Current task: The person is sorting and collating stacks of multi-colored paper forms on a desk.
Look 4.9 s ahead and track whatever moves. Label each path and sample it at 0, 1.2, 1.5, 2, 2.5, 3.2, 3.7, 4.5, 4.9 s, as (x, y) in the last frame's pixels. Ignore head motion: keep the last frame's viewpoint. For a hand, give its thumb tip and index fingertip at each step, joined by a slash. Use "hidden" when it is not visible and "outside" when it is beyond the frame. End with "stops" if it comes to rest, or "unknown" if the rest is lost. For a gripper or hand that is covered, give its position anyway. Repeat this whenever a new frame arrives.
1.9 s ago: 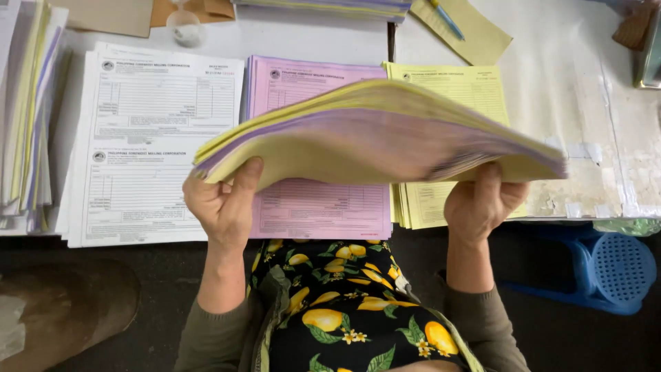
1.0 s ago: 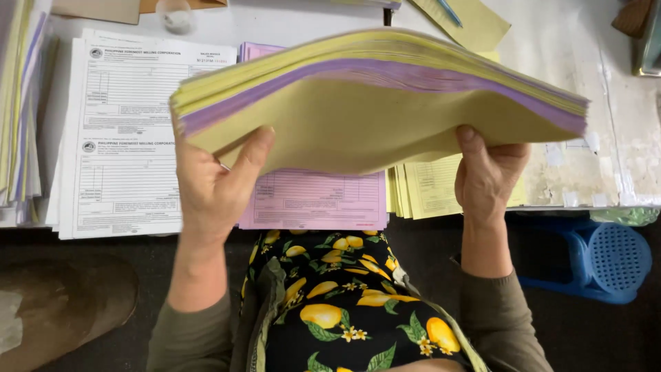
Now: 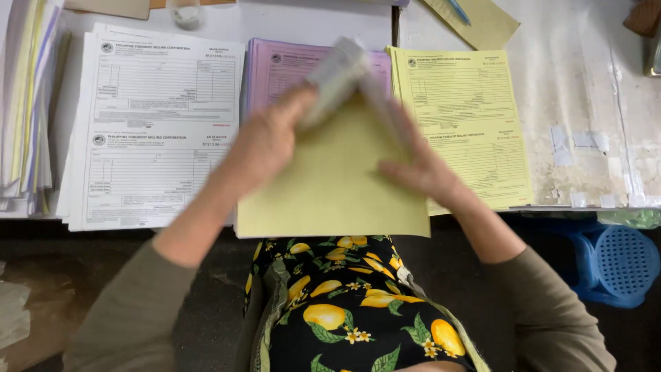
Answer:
stack of collated multi-colored forms: (336, 150) (358, 138) (347, 120) (341, 104) (339, 139) (353, 168) (352, 130) (368, 75) (373, 67)
left hand: (292, 114)/(314, 93) (203, 175)/(199, 143) (228, 143)/(212, 120) (158, 65)/(86, 19) (272, 119)/(272, 65) (300, 124)/(297, 81) (280, 97)/(289, 78) (296, 121)/(267, 68) (287, 96)/(253, 52)
right hand: (386, 157)/(393, 100) (476, 166)/(504, 134) (461, 145)/(481, 108) (441, 150)/(439, 128) (418, 122)/(391, 126) (390, 101)/(385, 101) (431, 98)/(416, 94) (418, 122)/(428, 96) (419, 110)/(442, 83)

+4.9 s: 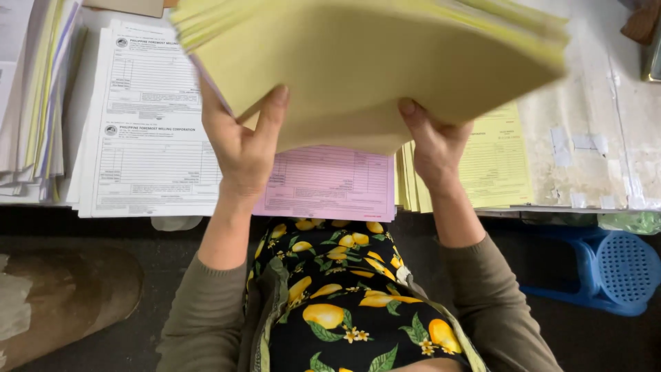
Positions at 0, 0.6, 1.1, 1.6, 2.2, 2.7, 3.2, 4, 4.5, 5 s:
stack of collated multi-colored forms: (362, 67) (336, 95) (323, 139) (334, 160) (375, 77) (376, 90) (327, 126) (323, 147) (343, 151) (341, 122)
left hand: (281, 94)/(250, 54) (281, 77)/(283, 59) (282, 95)/(286, 85) (307, 117)/(278, 86) (260, 118)/(276, 98) (282, 110)/(280, 95) (359, 194)/(384, 166) (271, 132)/(262, 105) (250, 170)/(223, 131) (223, 151)/(209, 136)
right hand: (407, 108)/(428, 83) (382, 90)/(390, 69) (371, 152)/(335, 113) (364, 134)/(378, 92) (468, 112)/(476, 81) (442, 100)/(464, 76) (412, 124)/(408, 112) (385, 118)/(391, 84) (445, 154)/(460, 134) (448, 149)/(465, 123)

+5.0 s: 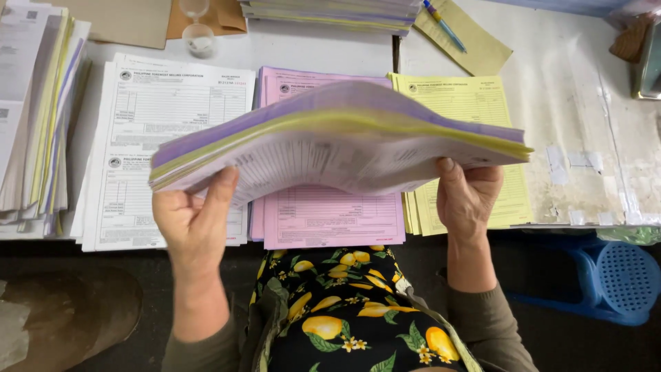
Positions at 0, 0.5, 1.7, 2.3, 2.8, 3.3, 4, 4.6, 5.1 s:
stack of collated multi-colored forms: (341, 139) (352, 147) (326, 144) (352, 140) (349, 153) (355, 121) (349, 145) (344, 165) (358, 121)
left hand: (228, 170)/(214, 156) (297, 135)/(309, 128) (230, 142)/(243, 137) (254, 169)/(219, 119) (270, 166)/(234, 129) (258, 148)/(232, 116) (306, 145)/(322, 109) (289, 158)/(275, 108) (235, 173)/(247, 160)
right hand: (445, 164)/(462, 138) (393, 125)/(389, 115) (429, 132)/(413, 133) (440, 169)/(527, 129) (432, 174)/(475, 126) (452, 137)/(472, 120) (394, 145)/(392, 125) (416, 134)/(402, 120) (460, 150)/(452, 142)

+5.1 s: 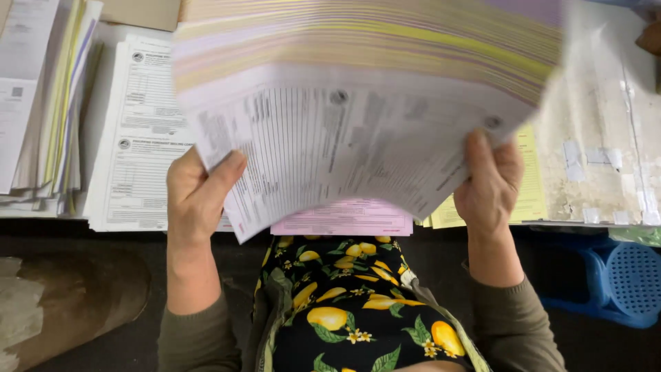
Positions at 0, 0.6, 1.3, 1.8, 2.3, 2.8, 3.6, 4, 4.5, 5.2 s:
stack of collated multi-colored forms: (362, 114) (346, 144) (337, 107) (318, 125) (347, 141) (351, 146) (372, 112) (413, 95) (392, 96) (336, 144)
left hand: (236, 165)/(248, 152) (258, 177)/(220, 149) (246, 155)/(239, 139) (288, 192)/(298, 175) (265, 173)/(304, 165) (327, 166)/(316, 138) (283, 89)/(280, 48) (307, 113)/(283, 64) (210, 61)/outside (277, 145)/(263, 120)
right hand: (466, 145)/(458, 136) (439, 162)/(466, 118) (412, 136)/(410, 129) (432, 57)/(432, 40) (404, 186)/(412, 155) (391, 144)/(403, 108) (449, 100)/(443, 84) (507, 123)/(508, 109) (460, 98)/(455, 75) (404, 134)/(407, 128)

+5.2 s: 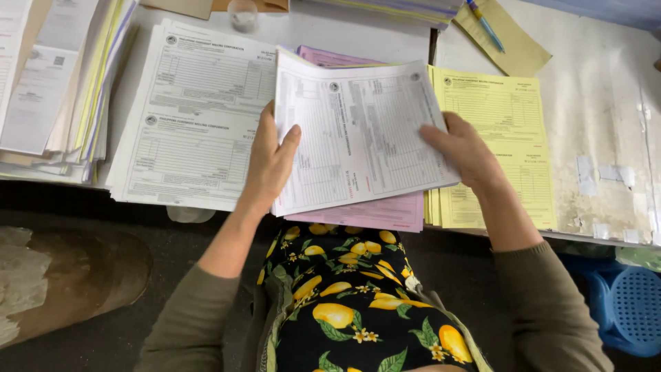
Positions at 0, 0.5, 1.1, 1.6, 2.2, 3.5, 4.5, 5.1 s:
stack of collated multi-colored forms: (356, 134) (395, 131) (380, 131) (385, 157) (382, 156) (554, 112) (340, 143) (351, 182)
white sheet printed with QR codes: (46, 67) (46, 67) (46, 67) (46, 67) (66, 75) (331, 166) (328, 231) hidden
left hand: (299, 130)/(286, 104) (290, 152)/(271, 120) (284, 144)/(273, 122) (201, 131)/(193, 103) (39, 141)/(47, 140) (256, 172)/(256, 162) (280, 142)/(269, 98) (280, 139)/(292, 134)
right hand: (424, 130)/(426, 125) (467, 155)/(497, 125) (439, 173)/(449, 151) (431, 168)/(434, 147) (429, 168)/(438, 151) outside/(655, 99) (405, 141)/(474, 87) (338, 120)/(313, 110)

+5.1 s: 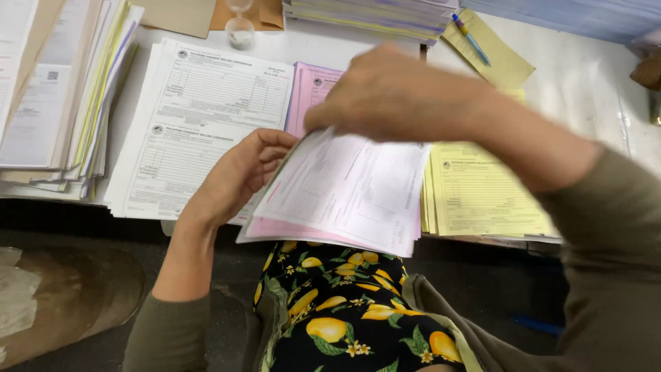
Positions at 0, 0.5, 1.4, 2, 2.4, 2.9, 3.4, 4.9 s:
stack of collated multi-colored forms: (346, 186) (377, 67) (370, 132) (368, 118) (361, 99) (319, 140) (359, 147) (368, 129)
left hand: (277, 144)/(288, 139) (240, 102)/(234, 54) (285, 128)/(273, 115) (285, 146)/(260, 115) (294, 89)/(294, 72) (286, 88)/(287, 77) (317, 137)/(293, 93) (280, 147)/(256, 116)

